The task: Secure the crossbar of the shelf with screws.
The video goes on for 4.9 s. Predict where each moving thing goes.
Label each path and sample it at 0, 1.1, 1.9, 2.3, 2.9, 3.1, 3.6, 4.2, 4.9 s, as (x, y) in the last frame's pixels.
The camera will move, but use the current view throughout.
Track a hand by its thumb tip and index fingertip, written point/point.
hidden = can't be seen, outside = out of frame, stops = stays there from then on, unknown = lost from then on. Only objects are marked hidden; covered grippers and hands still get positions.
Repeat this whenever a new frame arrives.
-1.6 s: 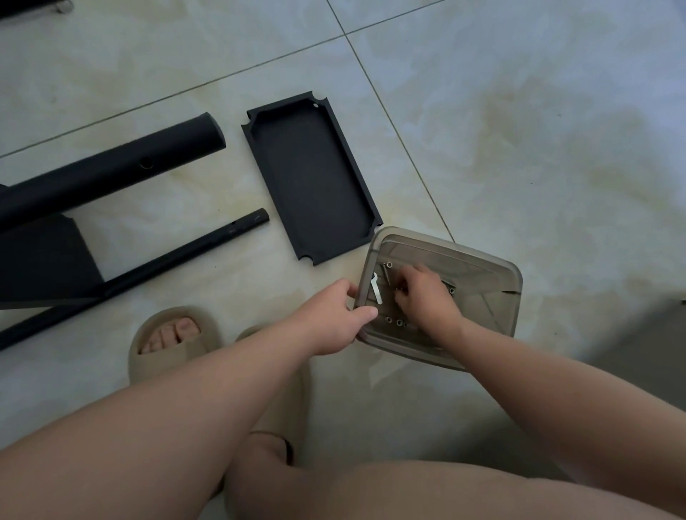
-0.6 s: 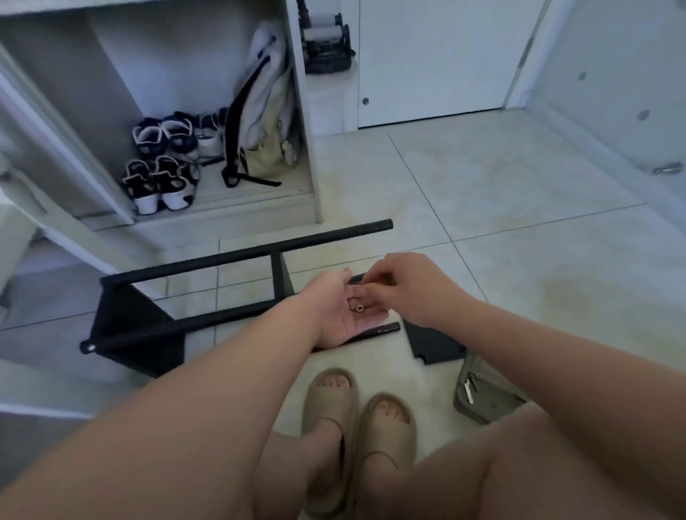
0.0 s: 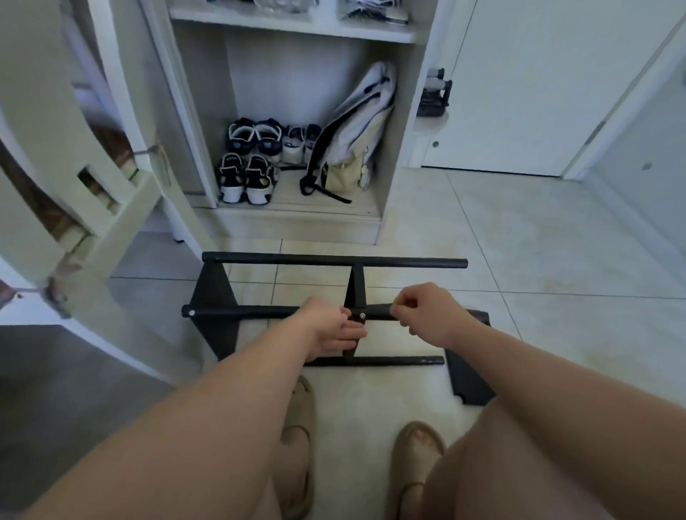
black metal shelf frame: (305, 300) (316, 316) stops
left hand: (338, 316)/(351, 318) (349, 312)/(353, 312) stops
right hand: (393, 308)/(392, 318) (357, 314)/(359, 268) stops

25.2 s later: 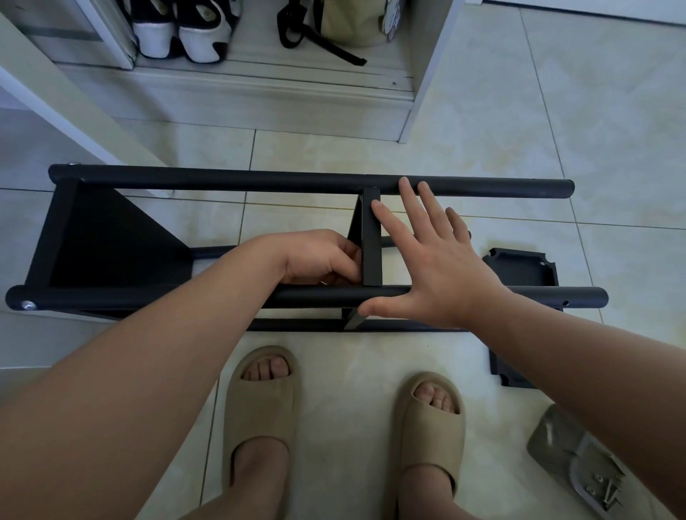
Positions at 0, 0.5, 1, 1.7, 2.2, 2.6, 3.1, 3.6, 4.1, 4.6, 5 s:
black metal shelf frame: (304, 248) (305, 248) (305, 248) (305, 247) (305, 248) (304, 247) (304, 248) (305, 248) (306, 248) (306, 260) (296, 281)
left hand: (353, 284)/(355, 281) (358, 285)/(363, 284) (353, 284)/(356, 283) (350, 285)/(360, 280) (353, 283)/(360, 282) (358, 282)/(363, 288) (361, 284)/(364, 289) (358, 283)/(364, 288) (349, 273)/(363, 275) (326, 286)/(319, 292) (307, 316)/(297, 298)
right hand: (358, 307)/(375, 200) (358, 307)/(375, 199) (358, 307)/(375, 199) (358, 306)/(375, 198) (358, 307)/(375, 200) (358, 307)/(376, 200) (356, 307)/(375, 199) (357, 306)/(376, 199) (359, 306)/(375, 200) (377, 330)/(393, 246) (495, 323)/(456, 307)

